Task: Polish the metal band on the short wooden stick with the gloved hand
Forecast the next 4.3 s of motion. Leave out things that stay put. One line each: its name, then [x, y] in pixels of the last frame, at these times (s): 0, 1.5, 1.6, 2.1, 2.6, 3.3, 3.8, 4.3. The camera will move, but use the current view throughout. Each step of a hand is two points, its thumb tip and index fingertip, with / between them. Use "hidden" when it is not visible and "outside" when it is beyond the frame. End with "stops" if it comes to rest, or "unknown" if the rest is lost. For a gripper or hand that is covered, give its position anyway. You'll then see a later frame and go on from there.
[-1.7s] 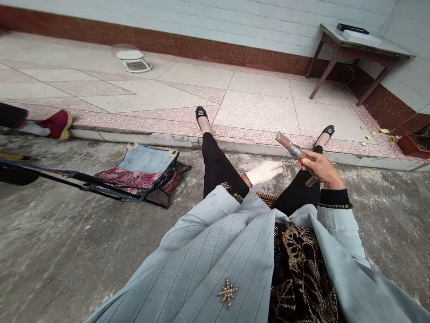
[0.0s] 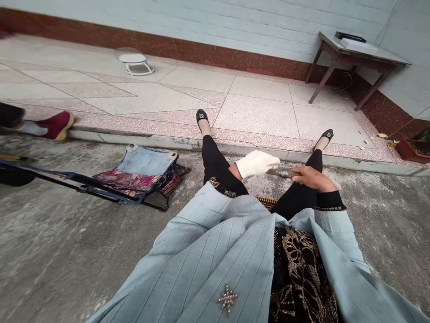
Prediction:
short wooden stick with metal band: [285, 173] [297, 160] [298, 155] [290, 167] [299, 156] [285, 184] [299, 152] [286, 179]
left hand: [276, 166]/[275, 167] [284, 174]/[283, 178] [284, 177]/[283, 181] [283, 177]/[282, 178] [283, 177]/[282, 182] [282, 174]/[279, 174] [284, 181]/[283, 185] [282, 174]/[281, 176]
right hand: [293, 179]/[289, 179] [301, 169]/[294, 162] [302, 163]/[297, 160] [296, 174]/[293, 168] [303, 166]/[297, 157] [294, 186]/[286, 181] [302, 161]/[297, 155] [293, 184]/[287, 179]

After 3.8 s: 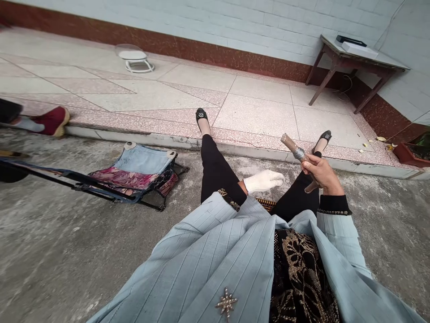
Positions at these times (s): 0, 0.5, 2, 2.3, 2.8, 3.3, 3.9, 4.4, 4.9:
short wooden stick with metal band: [299, 154] [285, 181] [302, 159] [305, 152] [286, 183] [303, 160] [288, 180] [311, 151] [295, 162]
left hand: [283, 183]/[283, 187] [282, 176]/[280, 178] [285, 171]/[284, 178] [283, 175]/[282, 180] [280, 171]/[281, 174] [282, 175]/[281, 181] stops
right hand: [302, 163]/[297, 157] [293, 186]/[287, 181] [306, 169]/[299, 162] [306, 161]/[303, 157] [295, 189]/[288, 185] [306, 167]/[301, 166] [295, 186]/[289, 181] [311, 161]/[307, 157] [299, 171]/[297, 166]

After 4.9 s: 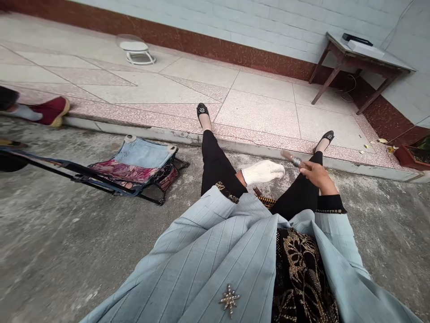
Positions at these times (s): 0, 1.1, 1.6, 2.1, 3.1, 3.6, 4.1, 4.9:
short wooden stick with metal band: [296, 161] [297, 152] [298, 161] [301, 149] [311, 147] [287, 184] [302, 151] [315, 144]
right hand: [300, 170]/[297, 165] [299, 161]/[299, 155] [304, 174]/[296, 162] [301, 158]/[300, 151] [310, 156]/[308, 152] [296, 191]/[285, 181] [304, 160]/[304, 153] [313, 155]/[310, 152]

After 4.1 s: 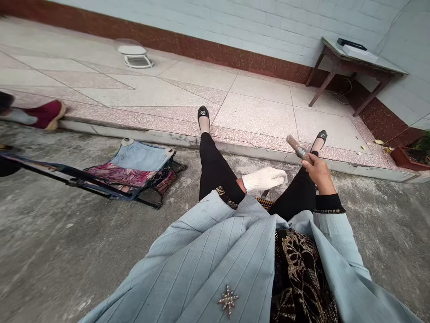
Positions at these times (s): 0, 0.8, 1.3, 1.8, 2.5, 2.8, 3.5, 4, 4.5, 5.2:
short wooden stick with metal band: [301, 153] [313, 145] [289, 177] [288, 179] [286, 182] [308, 155] [289, 169] [313, 151] [298, 159] [311, 150]
left hand: [283, 181]/[283, 186] [278, 179]/[278, 185] [278, 168]/[279, 174] [276, 170]/[276, 177] [280, 170]/[282, 172] [279, 173]/[279, 178] [280, 175]/[282, 178] [279, 174]/[279, 180] [281, 181]/[280, 185] [280, 176]/[279, 183]
right hand: [302, 161]/[303, 155] [312, 156]/[308, 153] [297, 183]/[291, 180] unknown

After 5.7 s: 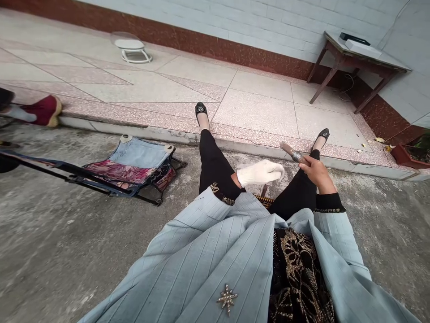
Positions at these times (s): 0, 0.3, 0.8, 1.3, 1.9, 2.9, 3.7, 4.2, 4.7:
short wooden stick with metal band: [296, 156] [284, 180] [298, 152] [298, 151] [293, 172] [287, 175] [301, 149] [289, 164] [290, 161]
left hand: [280, 175]/[280, 181] [275, 157]/[277, 162] [273, 174]/[274, 180] [277, 181]/[276, 188] [274, 163]/[280, 155] [280, 167]/[279, 166] [284, 174]/[284, 180] [281, 174]/[280, 175] [281, 172]/[280, 179]
right hand: [300, 165]/[299, 158] [292, 186]/[284, 180] [301, 163]/[297, 150] [299, 160]/[299, 151] [299, 181]/[288, 169] [296, 182]/[290, 176] [302, 159]/[298, 155] [295, 172]/[294, 165] unknown

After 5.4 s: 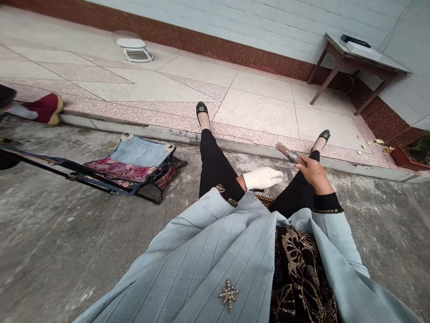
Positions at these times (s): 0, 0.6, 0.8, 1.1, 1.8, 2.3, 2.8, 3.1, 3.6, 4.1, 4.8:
short wooden stick with metal band: [292, 156] [298, 162] [306, 146] [310, 143] [290, 161] [301, 155] [300, 149] [292, 161] [291, 166] [296, 154] [304, 141]
left hand: [281, 181]/[279, 184] [283, 168]/[282, 176] [284, 167]/[282, 176] [279, 161]/[280, 168] [280, 171]/[279, 175] [283, 168]/[283, 175] [283, 176]/[281, 182] [284, 175]/[283, 180] [284, 167]/[282, 173] [281, 163]/[281, 168] [280, 161]/[281, 169]
right hand: [297, 165]/[296, 157] [302, 172]/[294, 162] [307, 156]/[302, 154] [309, 153]/[307, 152] [296, 169]/[295, 161] [304, 167]/[297, 159] [301, 157]/[300, 150] [298, 169]/[295, 162] [297, 176]/[290, 165] [299, 164]/[297, 164] [304, 150]/[302, 149]

